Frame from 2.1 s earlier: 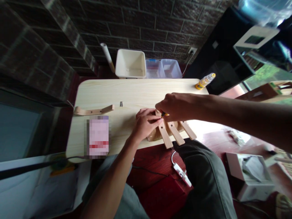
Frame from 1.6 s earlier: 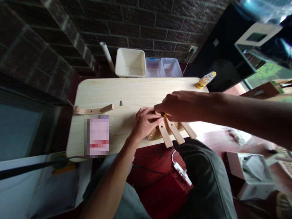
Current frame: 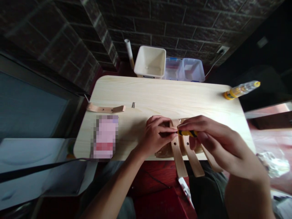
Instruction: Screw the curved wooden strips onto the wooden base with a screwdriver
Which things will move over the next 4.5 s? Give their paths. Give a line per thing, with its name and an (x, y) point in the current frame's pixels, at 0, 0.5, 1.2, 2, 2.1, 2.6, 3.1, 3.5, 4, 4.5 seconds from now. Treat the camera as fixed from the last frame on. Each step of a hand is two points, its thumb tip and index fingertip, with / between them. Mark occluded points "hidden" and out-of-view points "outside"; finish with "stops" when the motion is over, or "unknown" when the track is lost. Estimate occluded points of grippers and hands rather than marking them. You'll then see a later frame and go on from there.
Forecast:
right hand: (197, 138)/(179, 132) (194, 145)/(187, 137) (197, 141)/(193, 134) (198, 143)/(193, 135) (197, 144)/(193, 136) (195, 143)/(188, 135) (195, 146)/(193, 136) (194, 144)/(191, 135) (195, 146)/(190, 136) (191, 148)/(189, 140)

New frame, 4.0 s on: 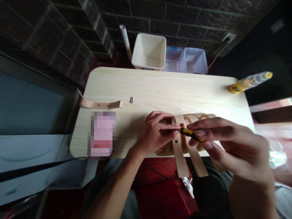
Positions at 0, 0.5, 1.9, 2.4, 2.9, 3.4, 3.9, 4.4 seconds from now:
right hand: (201, 147)/(198, 138) (197, 150)/(197, 144) (197, 150)/(196, 144) (196, 146)/(197, 143) (195, 147)/(196, 144) (192, 151)/(193, 148) (193, 149)/(194, 144) (192, 149)/(194, 147)

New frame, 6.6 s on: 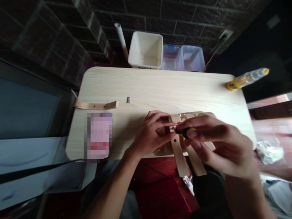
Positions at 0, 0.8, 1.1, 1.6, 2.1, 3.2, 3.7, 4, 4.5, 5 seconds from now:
yellow and black screwdriver: (186, 132) (186, 135) (187, 135) (189, 131) (194, 139) hidden (195, 129) (196, 129) (196, 132) (192, 144)
wooden base with curved strips: (182, 139) (183, 138) (183, 138) (183, 138) (183, 141) (183, 141) (182, 142) (182, 142) (183, 139) (186, 149)
left hand: (176, 133)/(176, 127) (174, 131)/(176, 128) (175, 131)/(176, 127) (176, 133)/(176, 127) (175, 133)/(175, 126) (174, 131)/(176, 130) (172, 132)/(175, 128) (171, 132)/(175, 128) (169, 131)/(177, 129) (170, 135)/(175, 133)
right hand: (192, 147)/(190, 145) (194, 148)/(194, 146) (193, 149)/(194, 146) (195, 144)/(197, 138) (197, 152)/(195, 146) (203, 142)/(191, 140) (197, 138)/(188, 130) (199, 138)/(191, 130) (198, 140)/(188, 133) (195, 153)/(185, 143)

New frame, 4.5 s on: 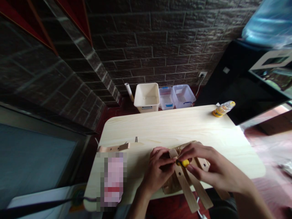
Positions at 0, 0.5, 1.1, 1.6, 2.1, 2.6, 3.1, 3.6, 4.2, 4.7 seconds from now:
yellow and black screwdriver: (184, 163) (186, 173) (188, 179) (190, 182) (192, 179) hidden hidden hidden hidden hidden
wooden base with curved strips: (185, 170) (187, 179) (192, 189) (193, 190) (196, 189) (197, 187) (194, 187) (193, 188) (191, 180) (196, 185)
left hand: (173, 163)/(178, 161) (174, 168)/(178, 165) (182, 181)/(182, 171) (182, 182)/(181, 173) (186, 183)/(181, 174) (186, 183)/(179, 175) (186, 187)/(181, 177) (180, 185)/(173, 170) (189, 184)/(181, 171) (189, 180)/(183, 168)
right hand: (186, 168)/(179, 164) (188, 180)/(181, 172) (187, 191)/(183, 178) (189, 195)/(183, 179) (190, 193)/(184, 175) (186, 187)/(180, 171) (185, 184)/(180, 168) (187, 188)/(181, 172) unknown

